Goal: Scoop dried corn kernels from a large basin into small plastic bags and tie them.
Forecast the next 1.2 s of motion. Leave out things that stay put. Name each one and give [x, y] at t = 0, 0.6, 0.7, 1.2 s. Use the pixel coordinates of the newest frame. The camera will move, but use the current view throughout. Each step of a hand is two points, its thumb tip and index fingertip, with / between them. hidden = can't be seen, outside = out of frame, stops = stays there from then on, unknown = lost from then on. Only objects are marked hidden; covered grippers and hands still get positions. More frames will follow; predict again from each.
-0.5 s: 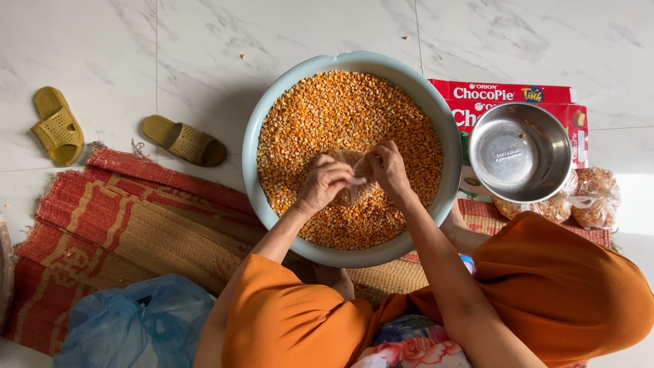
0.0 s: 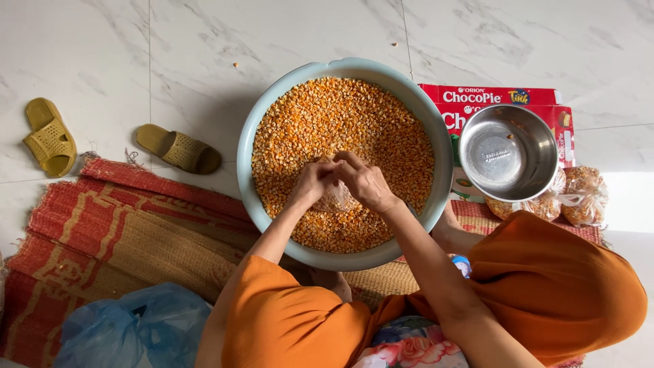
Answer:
right hand: [344, 167]/[342, 167] [346, 171]/[348, 167] [349, 171]/[355, 171] [340, 181]/[339, 173]

